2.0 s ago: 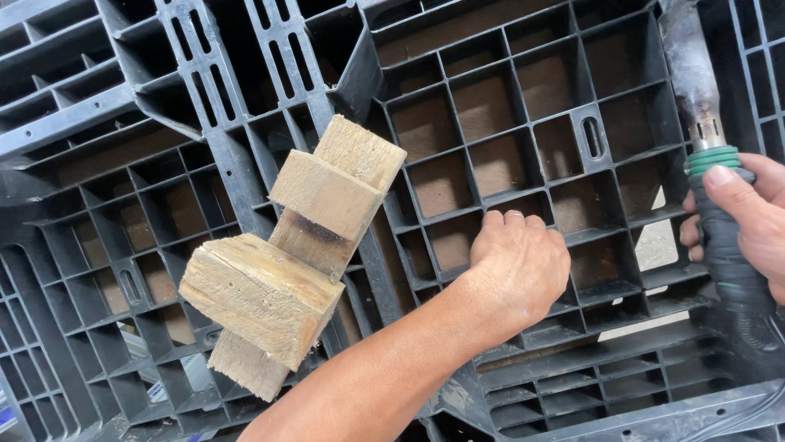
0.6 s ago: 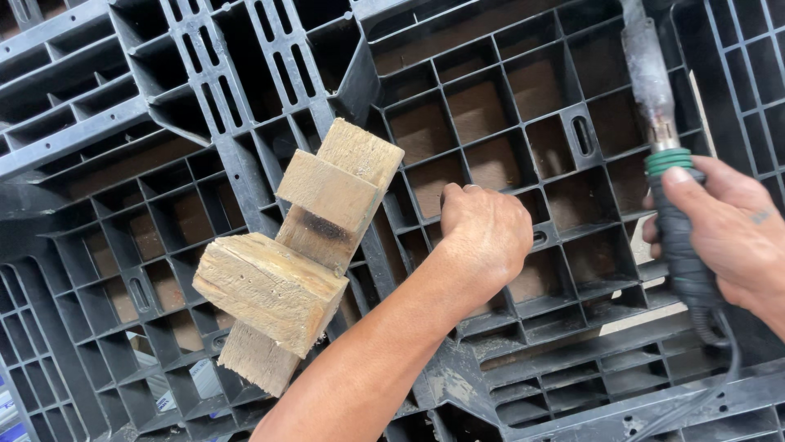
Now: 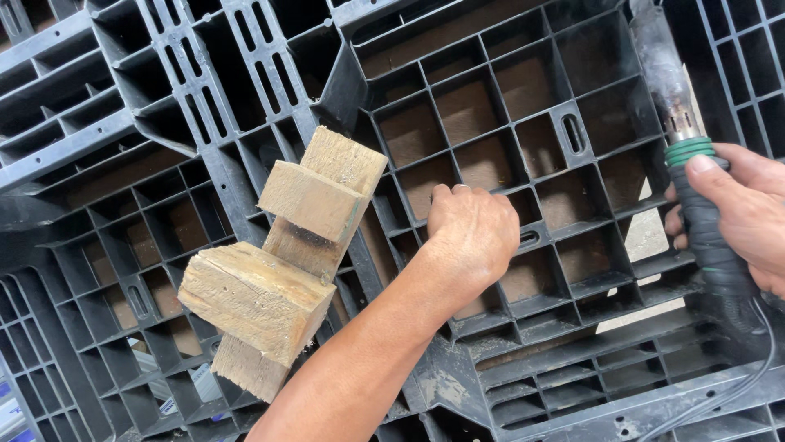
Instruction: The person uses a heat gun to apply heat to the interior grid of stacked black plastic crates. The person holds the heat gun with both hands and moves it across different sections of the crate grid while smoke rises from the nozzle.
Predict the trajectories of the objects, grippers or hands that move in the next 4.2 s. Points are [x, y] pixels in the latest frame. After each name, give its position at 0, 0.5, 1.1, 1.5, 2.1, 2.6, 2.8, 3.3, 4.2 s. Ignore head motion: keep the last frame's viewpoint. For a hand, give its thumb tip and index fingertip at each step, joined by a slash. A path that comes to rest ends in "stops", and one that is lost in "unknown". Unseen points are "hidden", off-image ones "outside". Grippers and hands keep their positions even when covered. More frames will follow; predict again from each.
heat tool with green collar and black wrapped handle: [688, 149] [690, 141] [681, 144] [694, 150] [737, 140] [747, 129] [752, 134] [747, 127] [737, 132]
right hand: [692, 161]/[678, 163] [693, 152]/[681, 154] [679, 158]/[670, 157] [694, 162]/[686, 161] [719, 161]/[728, 177] [719, 155]/[719, 181] [718, 165]/[719, 188] [714, 161]/[716, 184] [709, 151]/[710, 178]

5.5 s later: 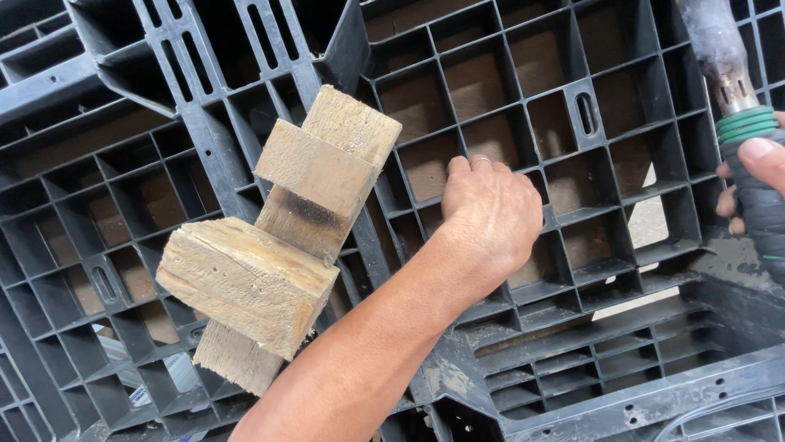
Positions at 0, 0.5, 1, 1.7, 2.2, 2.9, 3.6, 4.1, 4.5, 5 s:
heat tool with green collar and black wrapped handle: [744, 123] [732, 121] [740, 124] [728, 120] [723, 123] [721, 125] [717, 125] [711, 128] [730, 132] [746, 126]
right hand: [738, 154]/[738, 158] [722, 147]/[719, 159] [734, 159]/[727, 174] [732, 145]/[709, 173] [734, 138]/[707, 166] [719, 149]/[722, 126] [716, 148]/[713, 127] [706, 150]/[703, 131] [731, 157]/[723, 140] [744, 148]/[731, 157]

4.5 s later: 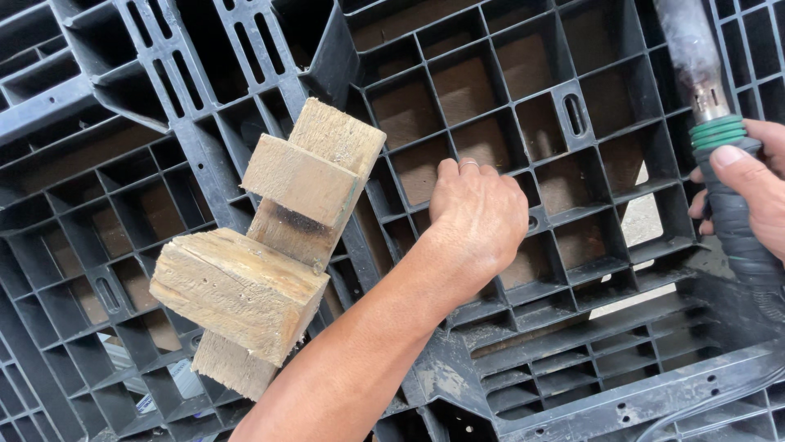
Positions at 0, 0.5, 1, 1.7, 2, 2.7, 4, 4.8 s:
heat tool with green collar and black wrapped handle: [716, 130] [733, 124] [752, 125] [741, 130] [739, 132] [741, 135] [711, 141] [711, 112]
right hand: [717, 155]/[710, 137] [730, 146]/[720, 154] [734, 148]/[739, 156] [731, 149]/[731, 158] [732, 155]/[728, 159] [732, 155]/[726, 167] [723, 185]/[729, 145] [732, 140]/[711, 154]

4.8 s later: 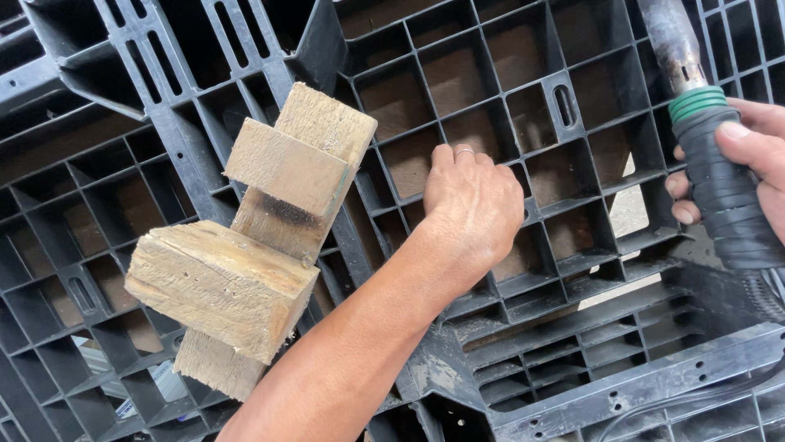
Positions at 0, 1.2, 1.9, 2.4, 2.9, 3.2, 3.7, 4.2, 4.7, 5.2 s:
heat tool with green collar and black wrapped handle: [697, 102] [721, 105] [731, 110] [749, 105] [733, 103] [726, 109] [742, 108] [733, 109] [730, 111] [765, 111]
right hand: [716, 130]/[695, 144] [733, 132]/[704, 160] [734, 120]/[690, 151] [725, 113]/[651, 133] [744, 107]/[667, 134] [729, 120]/[684, 155] [749, 114]/[670, 138] [733, 124]/[699, 153] [724, 128]/[695, 155] [755, 118]/[676, 130]

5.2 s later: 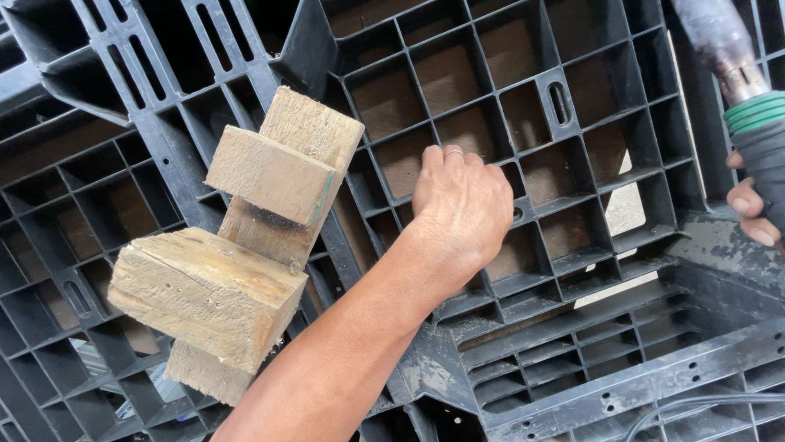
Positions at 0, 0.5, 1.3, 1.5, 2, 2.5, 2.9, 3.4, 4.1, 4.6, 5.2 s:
heat tool with green collar and black wrapped handle: [756, 110] [758, 98] [766, 90] [767, 96] [749, 101] [757, 97] [753, 95] [751, 93] [739, 90] [746, 93] [743, 83]
right hand: [745, 118]/[667, 130] [679, 159]/[666, 140] [675, 181]/[660, 201] [675, 177]/[659, 198] [658, 163]/[670, 232] [662, 168]/[670, 163] [654, 188]/[637, 203] [672, 162]/[671, 156] [644, 176]/[625, 165] [656, 199]/[665, 216] [704, 88]/[667, 155]

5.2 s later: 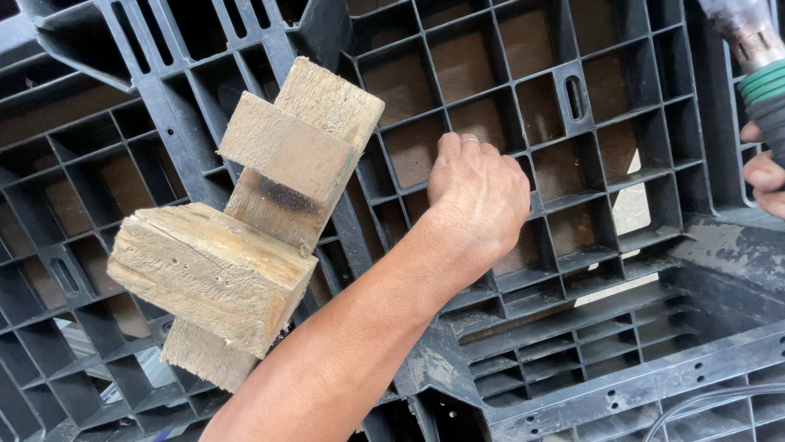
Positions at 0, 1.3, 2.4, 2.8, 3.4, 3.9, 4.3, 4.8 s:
heat tool with green collar and black wrapped handle: [765, 82] [760, 86] [688, 257] [771, 300] [663, 188] [644, 78] [630, 65] [592, 49]
left hand: [488, 222]/[483, 191] [485, 219]/[482, 189] [487, 155]/[460, 153] outside/[733, 290] [670, 232]/[638, 230] [647, 101]/[626, 138] [628, 79]/[620, 112] [566, 59]/[558, 120]
right hand: [724, 87]/[683, 152] [685, 129]/[696, 200] [682, 332]/[687, 251] [757, 394]/outside outside/[756, 278] [663, 106]/[595, 135] [625, 82]/[570, 109] [606, 47]/[551, 85]

